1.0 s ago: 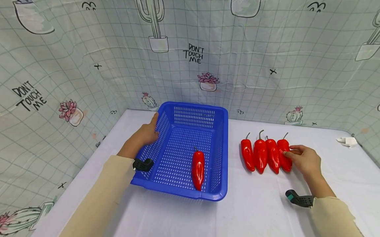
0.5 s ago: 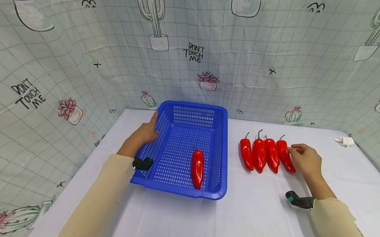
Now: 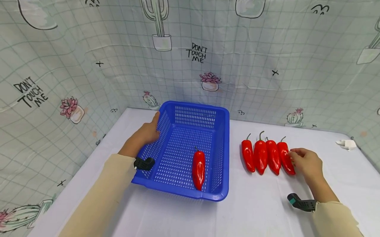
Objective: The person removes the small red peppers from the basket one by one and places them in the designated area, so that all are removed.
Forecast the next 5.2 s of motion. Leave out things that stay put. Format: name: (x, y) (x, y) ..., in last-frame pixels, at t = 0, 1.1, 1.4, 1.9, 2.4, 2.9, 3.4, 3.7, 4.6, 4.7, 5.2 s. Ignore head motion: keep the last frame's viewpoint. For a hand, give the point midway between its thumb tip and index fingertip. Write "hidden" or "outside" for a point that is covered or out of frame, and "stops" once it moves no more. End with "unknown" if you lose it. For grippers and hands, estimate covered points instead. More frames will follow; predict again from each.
small red pepper: (199, 169) (199, 169) (199, 169) (199, 169) (199, 169) (199, 169) (197, 170) (198, 161) (191, 147) stops
right hand: (291, 152) (263, 115) (245, 102) (207, 108) (192, 127) (192, 143) (193, 152) (193, 148) (188, 136) (189, 136) (191, 136)

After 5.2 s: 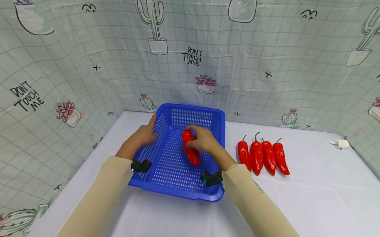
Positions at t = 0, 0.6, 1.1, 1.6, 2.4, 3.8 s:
small red pepper: (191, 147) (194, 143) (212, 135) (229, 133) (276, 138) hidden
right hand: (188, 137) (192, 131) (211, 123) (227, 120) (274, 123) unknown

